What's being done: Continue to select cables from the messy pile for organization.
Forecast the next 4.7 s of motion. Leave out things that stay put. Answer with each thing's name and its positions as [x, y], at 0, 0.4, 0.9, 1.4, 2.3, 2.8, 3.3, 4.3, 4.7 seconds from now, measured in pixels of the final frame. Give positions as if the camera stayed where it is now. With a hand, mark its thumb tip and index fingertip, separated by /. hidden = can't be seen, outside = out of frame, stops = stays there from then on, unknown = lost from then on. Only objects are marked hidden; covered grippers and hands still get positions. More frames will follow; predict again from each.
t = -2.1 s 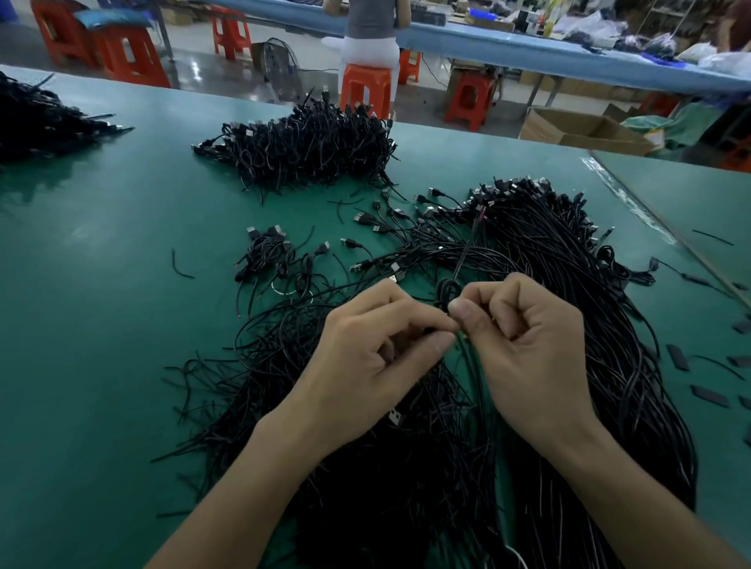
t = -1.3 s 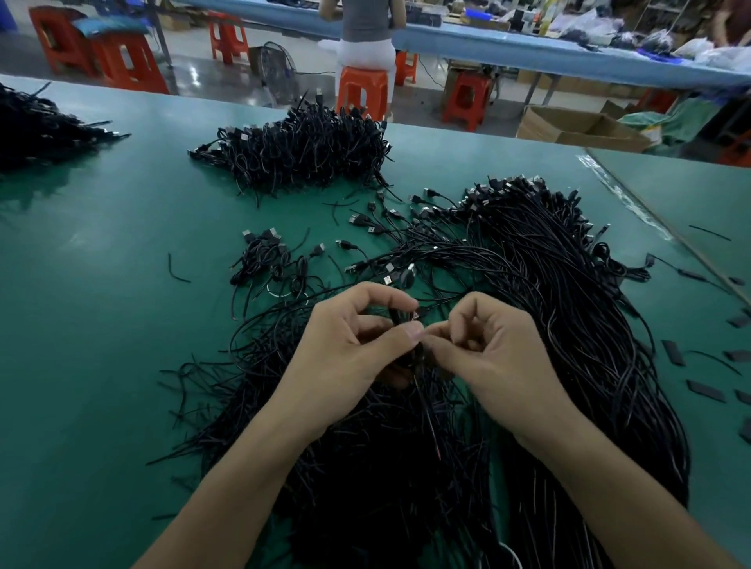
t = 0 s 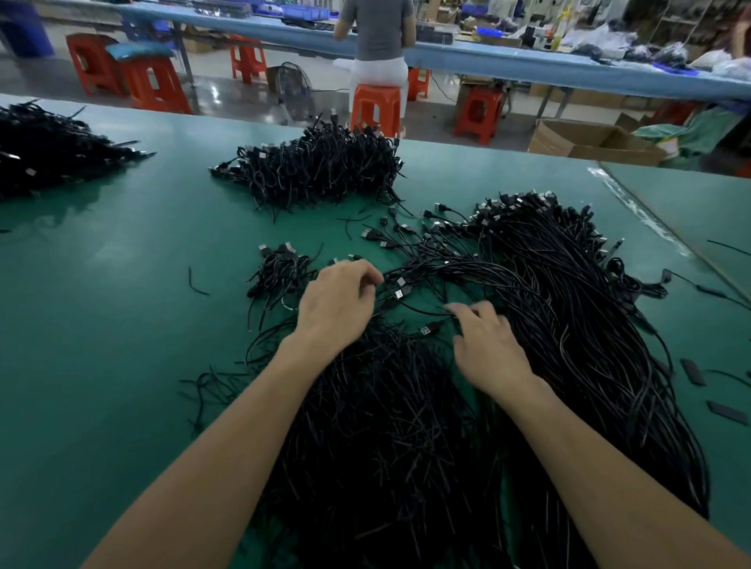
black USB cable: hidden [412, 302] [392, 277] [373, 202] [423, 223] [377, 322] [422, 325] [388, 295] [377, 291]
left hand: [367, 282]/[381, 277] [366, 308]/[376, 296] [347, 223]/[366, 250] [354, 272]/[328, 286] [376, 285]/[383, 326] [352, 221]/[389, 219] [424, 300]/[445, 339] [357, 230]/[382, 212] [381, 251]/[391, 289]
right hand: [460, 335]/[451, 305] [435, 308]/[439, 312] [434, 295]/[423, 296] [421, 255]/[459, 308] [456, 280]/[434, 285] [404, 349]/[395, 361] [442, 297]/[447, 303] [433, 336]/[451, 373] [387, 263]/[401, 299]

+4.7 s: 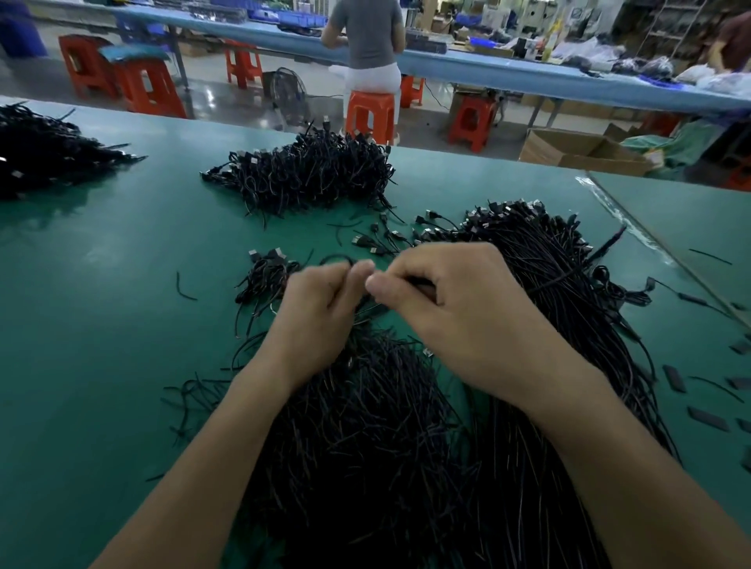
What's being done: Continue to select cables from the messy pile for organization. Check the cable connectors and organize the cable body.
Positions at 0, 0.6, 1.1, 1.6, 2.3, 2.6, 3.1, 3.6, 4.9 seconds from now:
black USB cable: [361, 299] [332, 307] [352, 328] [367, 348] [387, 351] [337, 301] [348, 297] [346, 305] [379, 331]
left hand: [366, 259]/[376, 297] [322, 248]/[383, 259] [353, 281]/[386, 294] [400, 312]/[359, 364] [386, 295]/[418, 354] [331, 264]/[322, 326] [336, 265]/[351, 326] [330, 265]/[363, 334] [380, 312]/[381, 351]
right hand: [370, 272]/[384, 307] [372, 315]/[389, 352] [373, 359]/[374, 369] [390, 339]/[404, 341] [380, 324]/[392, 328] [397, 412]/[436, 417] [414, 412]/[430, 430] [415, 332]/[413, 332] [370, 346]/[368, 345]

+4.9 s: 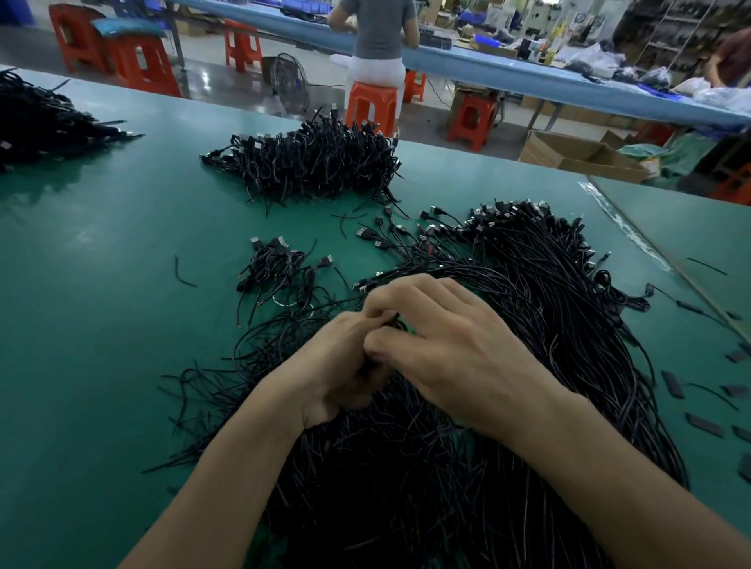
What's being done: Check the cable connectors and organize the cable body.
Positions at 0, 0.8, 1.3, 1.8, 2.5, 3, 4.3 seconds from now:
black USB cable: [393, 326] [400, 356] [398, 366] [393, 349] [394, 370] [387, 341] [410, 292]
black twist tie: hidden hidden hidden hidden hidden [404, 309] [422, 321]
left hand: [394, 307]/[394, 347] [429, 401]/[431, 379] [429, 385]/[412, 394] [417, 359]/[423, 374] [407, 339]/[420, 365] [398, 307]/[417, 323] [433, 324]/[417, 303]
right hand: [385, 341]/[383, 341] [401, 339]/[392, 339] [393, 349]/[384, 352] [403, 335]/[402, 340] [418, 340]/[396, 331] [416, 320]/[406, 314] [430, 311]/[450, 327]

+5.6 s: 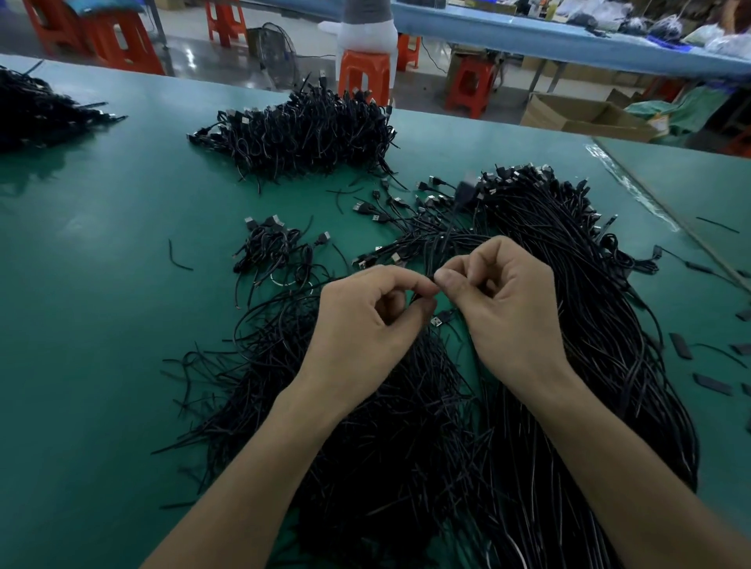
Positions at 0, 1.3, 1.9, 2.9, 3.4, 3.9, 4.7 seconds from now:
black USB cable: [441, 256] [418, 283] [280, 235] hidden hidden hidden hidden
black USB cable: hidden hidden hidden hidden [386, 224] [441, 231] [417, 226]
left hand: [432, 301]/[438, 292] [408, 296]/[431, 267] [275, 247]/[284, 235] [417, 275]/[431, 276] [360, 151]/[341, 187] [427, 232]/[400, 247] [402, 276]/[384, 343]
right hand: [439, 272]/[471, 285] [443, 287]/[464, 283] [471, 335]/[471, 317] [378, 282]/[410, 322] [484, 286]/[499, 310] [472, 235]/[458, 268] [454, 258]/[434, 272]

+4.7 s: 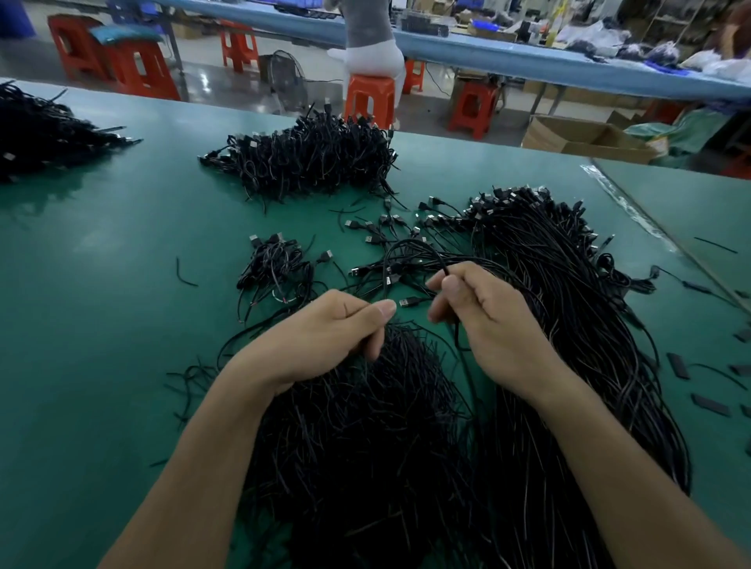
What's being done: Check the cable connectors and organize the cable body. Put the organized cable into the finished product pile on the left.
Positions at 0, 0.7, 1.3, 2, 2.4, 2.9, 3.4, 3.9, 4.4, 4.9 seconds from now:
black USB cable: [411, 249] [382, 312] [371, 318] [353, 306] [402, 333] [407, 329] [405, 348] [392, 322] [362, 278] [360, 283]
left hand: [396, 295]/[378, 359] [378, 270]/[405, 291] [376, 258]/[427, 269] [349, 239]/[388, 255] [408, 288]/[425, 343] [411, 283]/[384, 341] [407, 280]/[398, 340] [378, 250]/[439, 333] [354, 243]/[344, 308] [347, 245]/[341, 310]
right hand: [446, 278]/[427, 291] [399, 335]/[390, 350] [391, 352]/[411, 391] [388, 332]/[384, 359] [404, 322]/[409, 326] [413, 322]/[421, 317] [407, 307]/[413, 308] [399, 286]/[404, 289] [394, 385]/[421, 395] [403, 386]/[420, 404]

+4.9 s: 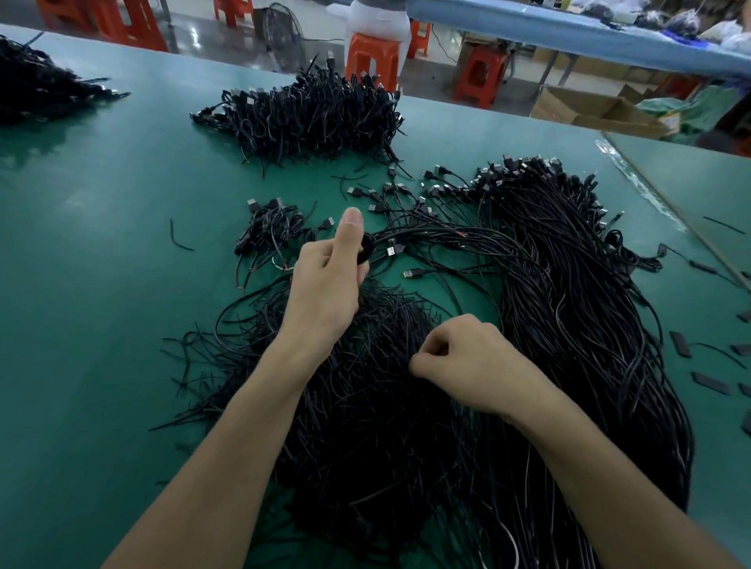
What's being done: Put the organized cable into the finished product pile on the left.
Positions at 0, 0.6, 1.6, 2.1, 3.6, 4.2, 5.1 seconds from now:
black USB cable: [367, 248] [382, 248] [416, 274] [395, 258] [410, 330] [409, 306] [435, 271]
black twist tie: hidden [422, 317] [368, 271] [350, 261] hidden hidden hidden
left hand: [355, 206]/[347, 276] [369, 207]/[366, 283] [402, 230]/[438, 248] [370, 213]/[412, 270] [444, 373]/[412, 359] [424, 311]/[415, 312] [407, 259]/[442, 246]
right hand: [408, 357]/[424, 375] [422, 326]/[420, 330] [417, 284]/[393, 262] [395, 287]/[386, 290] [404, 321]/[402, 315] [418, 281]/[420, 283] [439, 272]/[431, 271]

